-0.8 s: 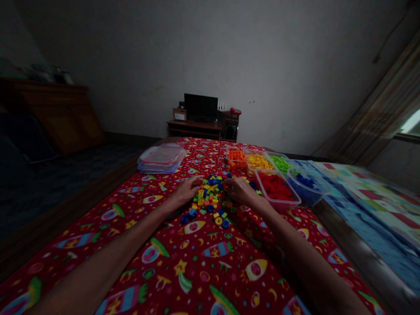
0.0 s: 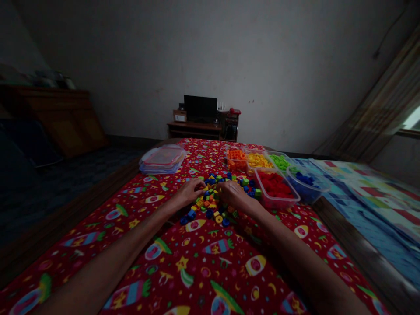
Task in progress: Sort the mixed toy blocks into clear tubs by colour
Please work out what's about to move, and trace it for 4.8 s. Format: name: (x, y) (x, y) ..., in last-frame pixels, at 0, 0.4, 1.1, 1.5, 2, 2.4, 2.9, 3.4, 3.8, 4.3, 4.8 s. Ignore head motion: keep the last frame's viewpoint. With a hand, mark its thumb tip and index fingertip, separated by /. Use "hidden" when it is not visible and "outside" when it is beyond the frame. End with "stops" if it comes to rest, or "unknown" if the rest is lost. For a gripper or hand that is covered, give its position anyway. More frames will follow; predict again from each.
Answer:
handful of yellow blocks: hidden (205, 187) (195, 179) (190, 193) (190, 191) (211, 182) (223, 183) (255, 155) hidden hidden hidden
left hand: (205, 191)/(205, 190) (205, 189)/(204, 188) (199, 181)/(200, 177) (191, 195)/(194, 194) (190, 194)/(192, 194) (212, 187)/(216, 166) (211, 186)/(214, 170) (200, 184)/(202, 179) (202, 184)/(204, 179) (214, 201)/(216, 182) (206, 190)/(211, 189)
right hand: (222, 193)/(217, 194) (228, 192)/(223, 192) (225, 185)/(228, 189) (227, 186)/(224, 186) (228, 192)/(220, 189) (213, 180)/(212, 191) (215, 184)/(220, 192) (249, 152)/(251, 156) (240, 163)/(237, 163) (228, 186)/(220, 178) (230, 194)/(228, 190)

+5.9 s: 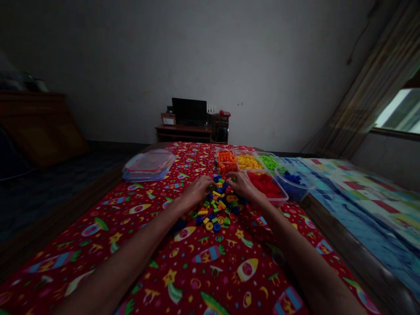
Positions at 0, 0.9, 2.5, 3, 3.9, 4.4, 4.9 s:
handful of green blocks: (211, 185) (202, 178) hidden hidden hidden hidden hidden
left hand: (211, 190)/(217, 188) (203, 176)/(202, 174) (187, 183)/(191, 184) (187, 183)/(192, 180) (202, 187)/(205, 182) (194, 182)/(196, 179) (195, 194)/(198, 192)
right hand: (227, 181)/(224, 177) (215, 174)/(211, 173) unknown

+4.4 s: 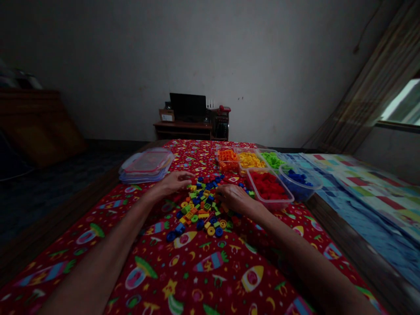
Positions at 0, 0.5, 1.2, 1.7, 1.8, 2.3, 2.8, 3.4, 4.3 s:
handful of green blocks: hidden (194, 193) (196, 192) (197, 190) (195, 187) (209, 195) (210, 190) (215, 191) hidden
left hand: (194, 183)/(196, 180) (195, 196)/(199, 193) (196, 196)/(198, 193) (200, 193)/(201, 193) (201, 190)/(201, 187) unknown
right hand: (218, 197)/(221, 201) (213, 201)/(210, 200) (210, 205)/(199, 200) (212, 203)/(207, 203) (211, 203)/(208, 196) (207, 197)/(205, 187) (208, 194)/(209, 188) (215, 192)/(213, 191) unknown

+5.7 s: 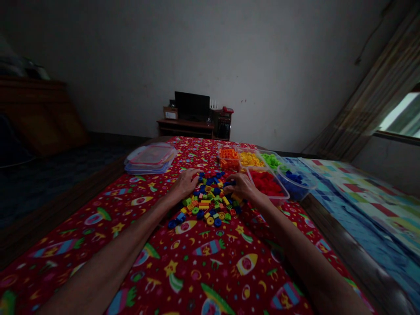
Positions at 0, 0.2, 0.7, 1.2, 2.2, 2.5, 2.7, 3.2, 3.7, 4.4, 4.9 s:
handful of blue blocks: hidden (210, 183) (216, 188) (217, 178) hidden hidden hidden hidden hidden hidden hidden
green block: (249, 191) (249, 191) (249, 191) (249, 191) (249, 191) (249, 191) (248, 191) (246, 190) (263, 163) (270, 148) hidden
pile of mixed toy blocks: (208, 201) (208, 201) (208, 201) (208, 201) (215, 198) (215, 189) (222, 188) (207, 198) stops
left hand: (198, 177)/(204, 174) (211, 183)/(216, 181) (215, 191)/(219, 187) (219, 182)/(217, 170) (247, 231)/(254, 228) (229, 206)/(236, 201) (221, 197)/(226, 189) (213, 189)/(215, 186) (197, 179)/(198, 174) stops
right hand: (225, 187)/(225, 181) (222, 186)/(225, 185) (224, 178)/(222, 177) (221, 188)/(215, 183) (289, 153)/(284, 156) (261, 160)/(257, 164) (245, 174)/(236, 172) (249, 184)/(244, 186) (265, 163)/(263, 163) (270, 147)/(269, 148) (231, 168)/(228, 170)

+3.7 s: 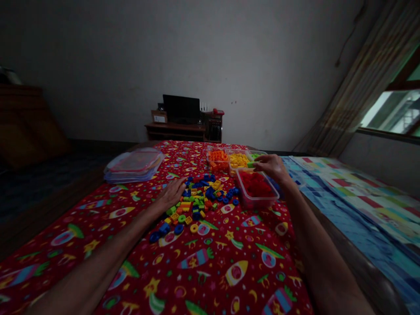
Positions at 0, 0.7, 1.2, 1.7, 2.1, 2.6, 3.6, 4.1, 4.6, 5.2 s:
green block: (252, 164) (259, 148) hidden hidden hidden hidden hidden hidden hidden hidden
yellow block: hidden hidden hidden (212, 184) (217, 178) (238, 152) hidden hidden hidden hidden
left hand: (184, 185)/(186, 179) (183, 186)/(187, 180) (185, 185)/(188, 179) (187, 188)/(191, 177) (193, 188)/(197, 183) (189, 189)/(193, 181) (195, 192)/(201, 184) (201, 189)/(202, 182) (204, 187)/(204, 180) (205, 181)/(203, 176)
right hand: (253, 165)/(252, 164) (259, 148)/(258, 149) (219, 171)/(217, 174) (218, 185)/(210, 178) (212, 180)/(216, 182) (239, 152)/(239, 153) (215, 190)/(213, 191) (212, 196)/(207, 191) (203, 195)/(197, 187) (199, 192)/(197, 188)

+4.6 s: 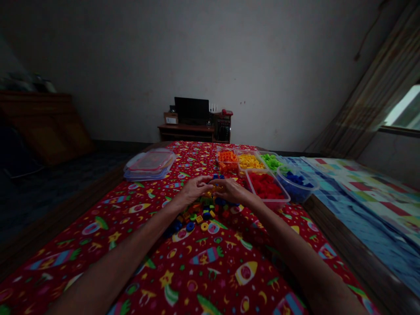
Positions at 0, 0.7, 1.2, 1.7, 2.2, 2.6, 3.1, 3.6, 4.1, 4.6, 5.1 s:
handful of yellow blocks: (213, 189) (213, 186) (223, 177) (253, 153) hidden hidden hidden hidden hidden hidden hidden
orange block: hidden hidden hidden hidden hidden hidden hidden (174, 195) (185, 195) (219, 155) hidden
left hand: (214, 187)/(214, 179) (215, 181)/(213, 176) (196, 177)/(199, 172) (202, 186)/(202, 181) (202, 187)/(204, 183) (186, 200)/(192, 194) (192, 198)/(197, 196) (177, 197)/(178, 196) (191, 198)/(187, 202) (218, 159)/(217, 160) (217, 145)/(215, 151)
right hand: (214, 194)/(207, 186) (210, 191)/(208, 187) (222, 179)/(220, 177) (250, 155)/(250, 153) (225, 191)/(221, 194) (219, 196)/(214, 196) (218, 201)/(209, 196) stops

